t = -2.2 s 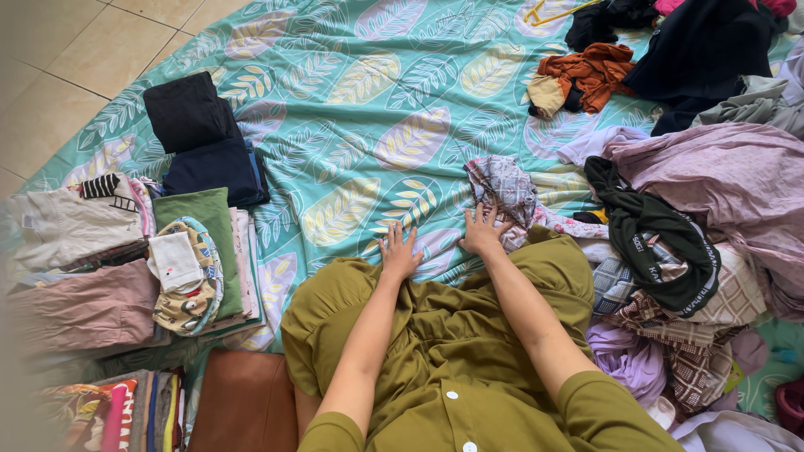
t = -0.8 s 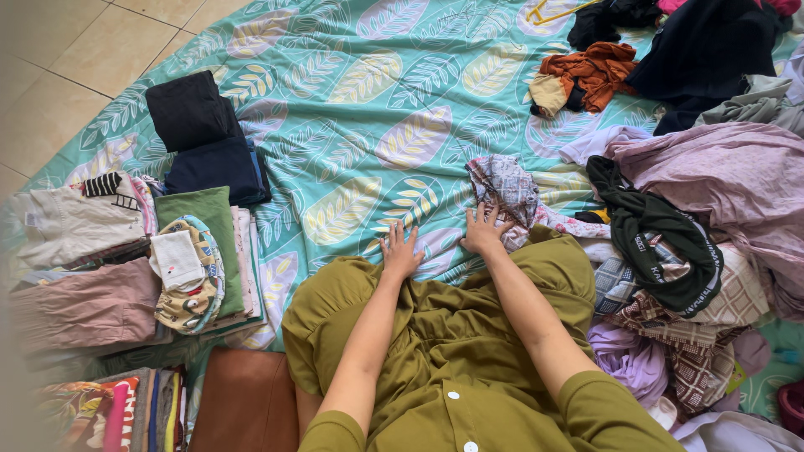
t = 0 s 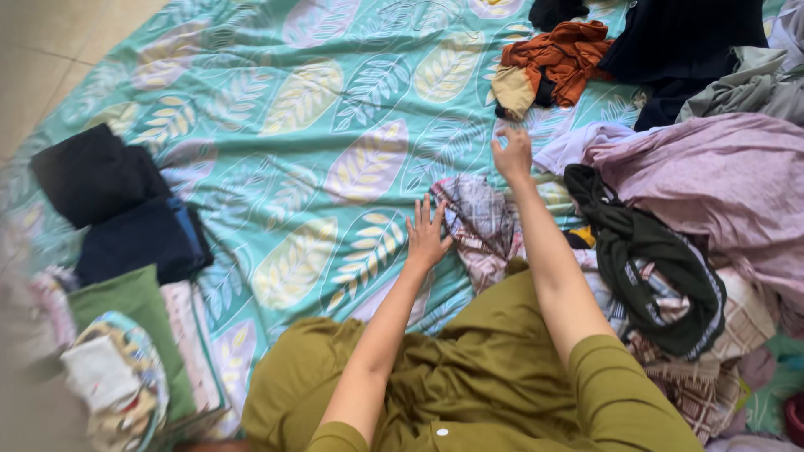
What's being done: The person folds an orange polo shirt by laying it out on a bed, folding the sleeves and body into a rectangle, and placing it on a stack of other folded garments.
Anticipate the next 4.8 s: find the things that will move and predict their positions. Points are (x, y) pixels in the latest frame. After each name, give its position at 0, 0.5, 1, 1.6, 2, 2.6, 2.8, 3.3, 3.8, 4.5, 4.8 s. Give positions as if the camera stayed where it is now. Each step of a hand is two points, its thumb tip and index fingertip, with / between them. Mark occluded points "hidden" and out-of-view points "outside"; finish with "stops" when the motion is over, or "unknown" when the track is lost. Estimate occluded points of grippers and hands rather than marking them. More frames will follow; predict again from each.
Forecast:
orange polo shirt: (553, 63) (573, 51) (482, 199) (340, 373) (282, 307) (304, 302) (338, 279) (316, 309) (341, 341) (345, 366) (349, 337)
left hand: (451, 240)/(442, 201) (453, 239)/(453, 200) (453, 242)/(423, 197) (325, 329)/(327, 301) (250, 275)/(252, 253) (317, 280)/(268, 267) (371, 294)/(316, 272) (375, 304)/(365, 293) (432, 356)/(408, 324) (470, 408)/(481, 389) (445, 353)/(457, 347)
right hand: (492, 140)/(498, 132) (523, 110)/(524, 115) (456, 220)/(448, 224) (403, 291)/(399, 264) (405, 188)/(400, 182) (444, 205)/(455, 200) (459, 254)/(447, 234) (377, 297)/(373, 297) (396, 251)/(388, 251) (400, 276)/(389, 273) (389, 262)/(377, 259)

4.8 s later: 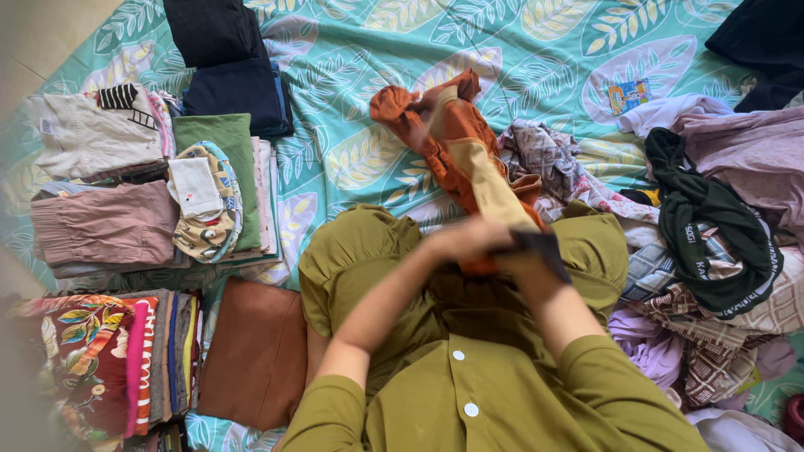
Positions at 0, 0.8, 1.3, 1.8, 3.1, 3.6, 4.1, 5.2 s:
orange polo shirt: (467, 163) (464, 115) (500, 93) (448, 153) (448, 140) (479, 67) (462, 148) (457, 131)
left hand: (502, 250)/(513, 248) (394, 139)/(371, 134) (404, 140)/(412, 138) (399, 109)/(415, 116) (433, 49)/(433, 64) (378, 36)/(405, 35) (417, 154)/(454, 163) (492, 143)/(494, 139)
right hand: (467, 164)/(455, 162) outside (589, 40)/outside (551, 118)/(560, 117) (428, 120)/(429, 125) (597, 38)/(594, 18) (465, 215)/(488, 214) (449, 137)/(436, 143)

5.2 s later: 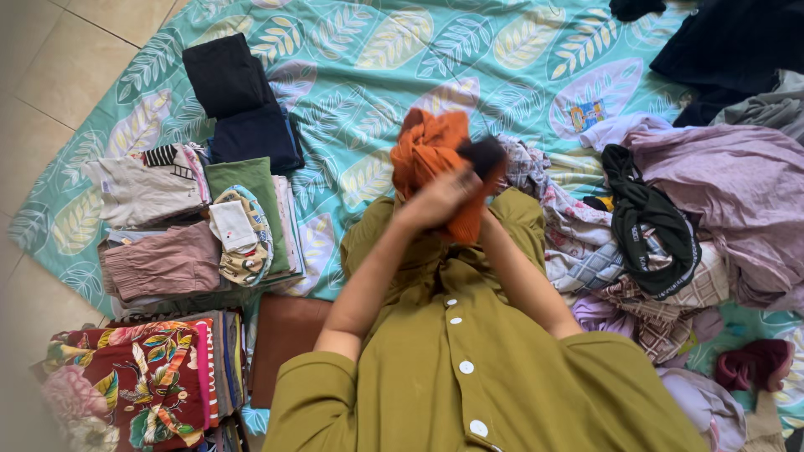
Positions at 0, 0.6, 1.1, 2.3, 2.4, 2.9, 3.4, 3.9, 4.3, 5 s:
orange polo shirt: (442, 163) (471, 183) (471, 178) (478, 157) (477, 151) (481, 164) (480, 175) (468, 190) (472, 171) (454, 193)
left hand: (477, 178)/(478, 168) (474, 221)/(486, 223) (474, 158)/(464, 168) (345, 161)/(353, 148) (332, 164)/(340, 150) (292, 179)/(294, 166) (276, 178)/(287, 155) (421, 134)/(426, 125) (489, 236)/(471, 205) (452, 193)/(456, 192)
right hand: (435, 169)/(423, 175) (446, 132)/(431, 140) (462, 119)/(443, 122) (529, 109)/(509, 105) (527, 111)/(508, 107) (555, 96)/(533, 88) (552, 130)/(534, 124) (432, 127)/(424, 128) (456, 95)/(436, 97) (428, 128)/(411, 134)

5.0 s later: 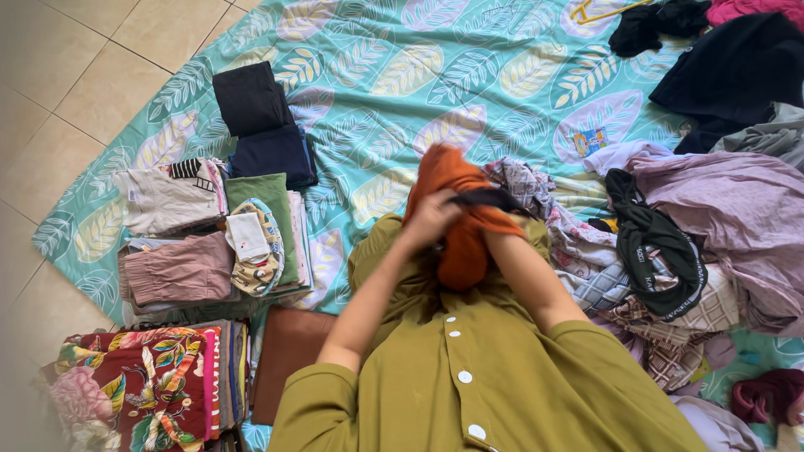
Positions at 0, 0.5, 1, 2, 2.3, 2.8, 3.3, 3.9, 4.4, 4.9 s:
orange polo shirt: (460, 211) (443, 202) (425, 179) (451, 195) (456, 199) (433, 209) (434, 205) (459, 204) (446, 222) (452, 220)
left hand: (458, 210)/(461, 210) (303, 190)/(326, 183) (359, 180)/(386, 169) (440, 195)/(452, 183) (449, 199)/(459, 188) (458, 198)/(467, 189) (421, 189)/(424, 183) (379, 212)/(365, 205) (409, 223)/(412, 215) (400, 211)/(393, 202)
right hand: (435, 149)/(419, 155) (574, 137)/(550, 134) (455, 199)/(460, 177) (518, 167)/(524, 139) (540, 160)/(544, 139) (481, 189)/(480, 168) (493, 171)/(487, 165) (588, 176)/(579, 173) (498, 204)/(509, 199) (479, 201)/(496, 191)

